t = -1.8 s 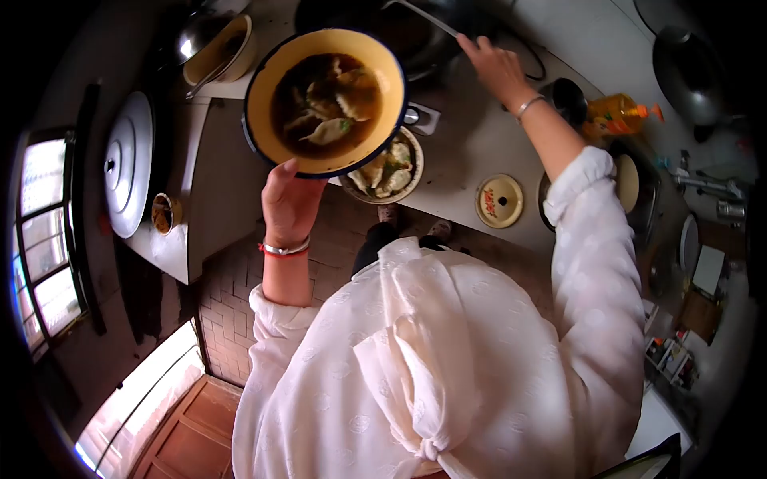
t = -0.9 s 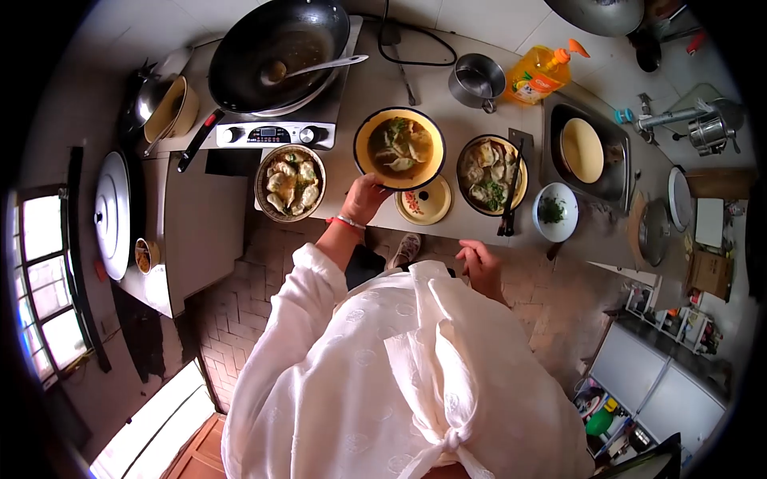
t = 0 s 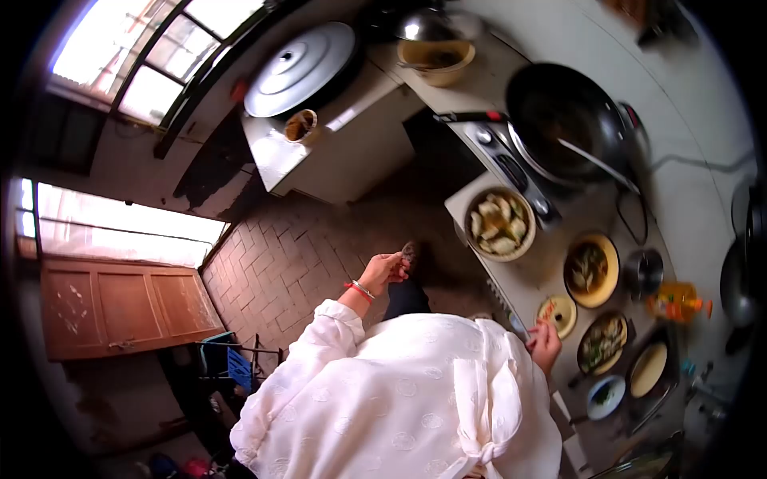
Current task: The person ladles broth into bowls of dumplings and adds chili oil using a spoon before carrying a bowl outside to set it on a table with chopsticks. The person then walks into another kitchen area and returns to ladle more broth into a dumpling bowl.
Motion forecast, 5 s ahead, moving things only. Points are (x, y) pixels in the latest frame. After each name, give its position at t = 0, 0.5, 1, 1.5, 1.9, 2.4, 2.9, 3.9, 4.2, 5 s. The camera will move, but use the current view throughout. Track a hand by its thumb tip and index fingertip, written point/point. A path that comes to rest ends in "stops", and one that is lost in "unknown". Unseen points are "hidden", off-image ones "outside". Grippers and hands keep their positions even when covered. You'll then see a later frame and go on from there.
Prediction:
domed steel wok lid: (429, 28) (429, 28) (429, 28) (431, 26) (436, 1) (544, 95) (557, 108) (545, 118) stops
small yellow chili oil pot: (302, 127) (302, 127) (302, 127) (302, 127) (302, 127) (302, 127) (302, 127) (301, 128) (317, 128) (388, 139)
small spoon: (301, 125) (301, 125) (301, 125) (301, 125) (301, 125) (301, 125) (301, 125) (300, 126) (315, 123) (381, 129)
left hand: (400, 252)/(405, 264) (310, 181)/(313, 178) (300, 187)/(306, 186) (300, 179)/(306, 180) (308, 185)/(314, 187) (305, 172)/(314, 173) (309, 183)/(318, 183) (295, 142)/(296, 139) (305, 140)/(312, 133) (367, 154)/(383, 137)
right hand: (544, 325)/(537, 321) (453, 64)/(447, 69) outside (442, 5)/(448, 6) outside (580, 95)/(598, 93) (594, 111)/(609, 113) (353, 126)/(351, 122) (327, 112)/(326, 109) (382, 133)/(387, 134)

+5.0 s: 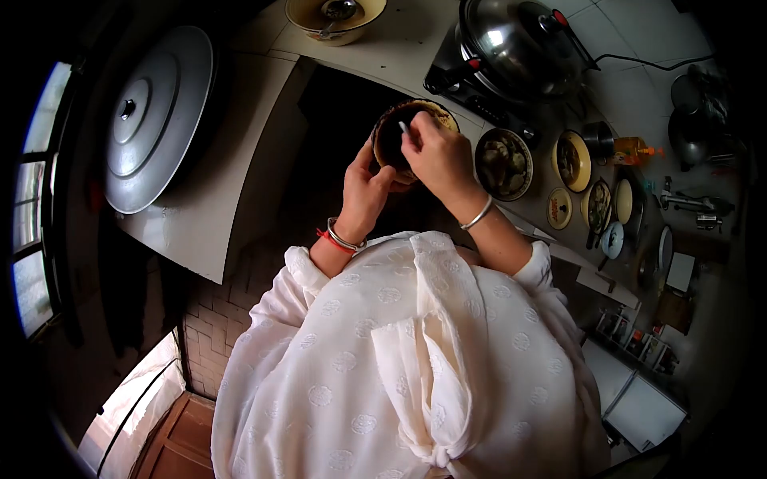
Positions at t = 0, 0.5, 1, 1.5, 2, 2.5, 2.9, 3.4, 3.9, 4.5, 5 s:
small yellow chili oil pot: (407, 137) (453, 135) (483, 132) (512, 144) (513, 151) (472, 133) (434, 144) (455, 143) (247, 195) (192, 220) (192, 220)
small spoon: (405, 129) (475, 125) (494, 135) (519, 158) (550, 169) (544, 172) (546, 172) (524, 156) (267, 195) (192, 219) (192, 219)
left hand: (395, 169)/(393, 136) (429, 158)/(428, 134) (454, 155)/(453, 127) (483, 168)/(476, 125) (486, 170)/(480, 131) (450, 154)/(447, 135) (416, 165)/(413, 153) (434, 170)/(435, 158) (256, 221)/(248, 207) (224, 218)/(232, 219) (360, 207)/(367, 209)
right hand: (404, 133)/(417, 132) (487, 144)/(492, 136) (500, 161)/(506, 146) (519, 168)/(524, 160) (566, 187)/(560, 180) (545, 185)/(547, 180) (554, 184)/(551, 180) (543, 166)/(534, 160) (341, 186)/(338, 183) (492, 214)/(486, 211) (567, 216)/(572, 213)

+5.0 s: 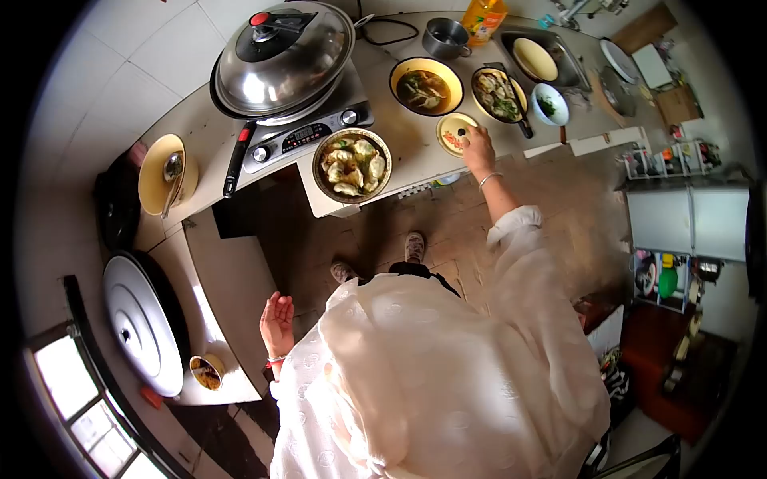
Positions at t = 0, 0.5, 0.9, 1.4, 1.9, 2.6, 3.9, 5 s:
small floral enamel lid: (457, 134) (469, 183) (316, 280) (210, 364) (203, 376) stops
left hand: (269, 300)/(277, 296) (329, 317)/(327, 307) (285, 343)/(287, 333) (288, 425)/(286, 419) (278, 382)/(283, 377) (463, 273)/(465, 263) (390, 211)/(389, 203) (373, 298)/(366, 292)
right hand: (464, 138)/(468, 130) (472, 177)/(475, 173) (310, 297)/(304, 291) (203, 382)/(199, 378) (214, 389)/(216, 381) (519, 287)/(515, 288) (520, 18)/(513, 16) unknown

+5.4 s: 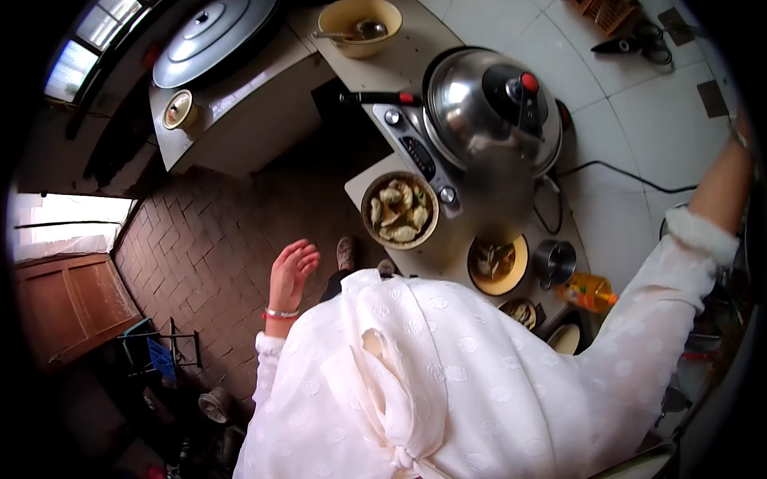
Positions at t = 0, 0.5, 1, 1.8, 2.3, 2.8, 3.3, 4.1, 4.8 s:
patterned ceramic bowl of dumplings: (399, 210) (399, 210) (401, 211) (381, 232) (266, 258) (159, 274) (93, 269) (52, 247) (45, 224)
pair of black chopsticks: hidden (454, 278) (432, 266) (435, 262) (317, 249) (160, 234) (130, 186) (75, 200) (52, 209)
left hand: (301, 247)/(307, 239) (354, 211)/(359, 206) (366, 194)/(384, 198) (338, 238)/(357, 226) (235, 291)/(255, 266) (152, 309)/(162, 289) (89, 301)/(95, 290) (50, 261)/(54, 255) (42, 235)/(46, 230)

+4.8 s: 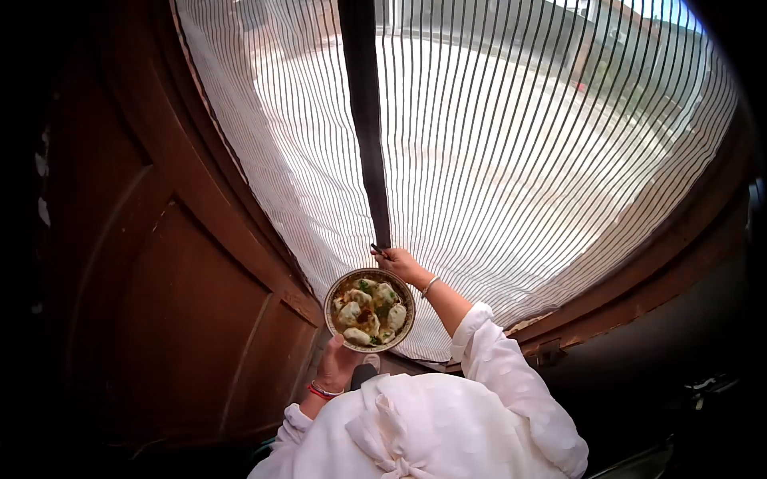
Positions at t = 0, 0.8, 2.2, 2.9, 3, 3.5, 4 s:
patterned ceramic bowl of dumplings: (369, 309) (460, 133) (488, 66) (532, 62) (537, 60) (563, 60) (580, 61)
pair of black chopsticks: (386, 256) (569, 165) (570, 112) (583, 61) (583, 57) (599, 52) (611, 59)
left hand: (339, 332)/(350, 316) (440, 129)/(446, 136) (480, 63)/(482, 69) (527, 59)/(528, 63) (532, 57)/(534, 62) (559, 57)/(560, 60) (577, 58)/(577, 61)
right hand: (377, 252)/(376, 256) (584, 148)/(580, 149) (570, 108)/(569, 109) (581, 62)/(580, 57) (580, 58)/(580, 53) (591, 51)/(587, 47) (610, 60)/(608, 57)

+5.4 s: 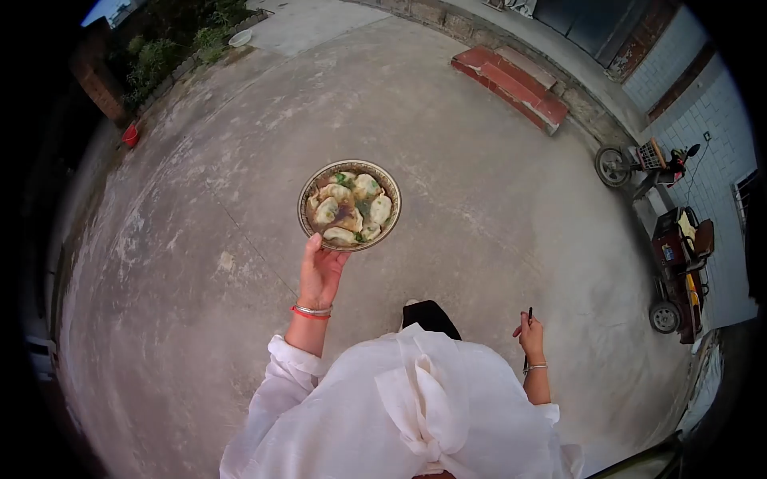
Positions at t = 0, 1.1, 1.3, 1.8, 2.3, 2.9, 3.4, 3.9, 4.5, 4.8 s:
patterned ceramic bowl of dumplings: (349, 205) outside outside outside outside outside outside outside stops
pair of black chopsticks: (527, 341) (487, 50) (484, 34) outside outside outside outside outside outside outside
left hand: (315, 229)/(332, 217) outside outside outside outside outside outside outside outside outside
right hand: (524, 310)/(519, 316) (497, 45)/(491, 51) (493, 32)/(487, 35) outside outside outside outside outside stops

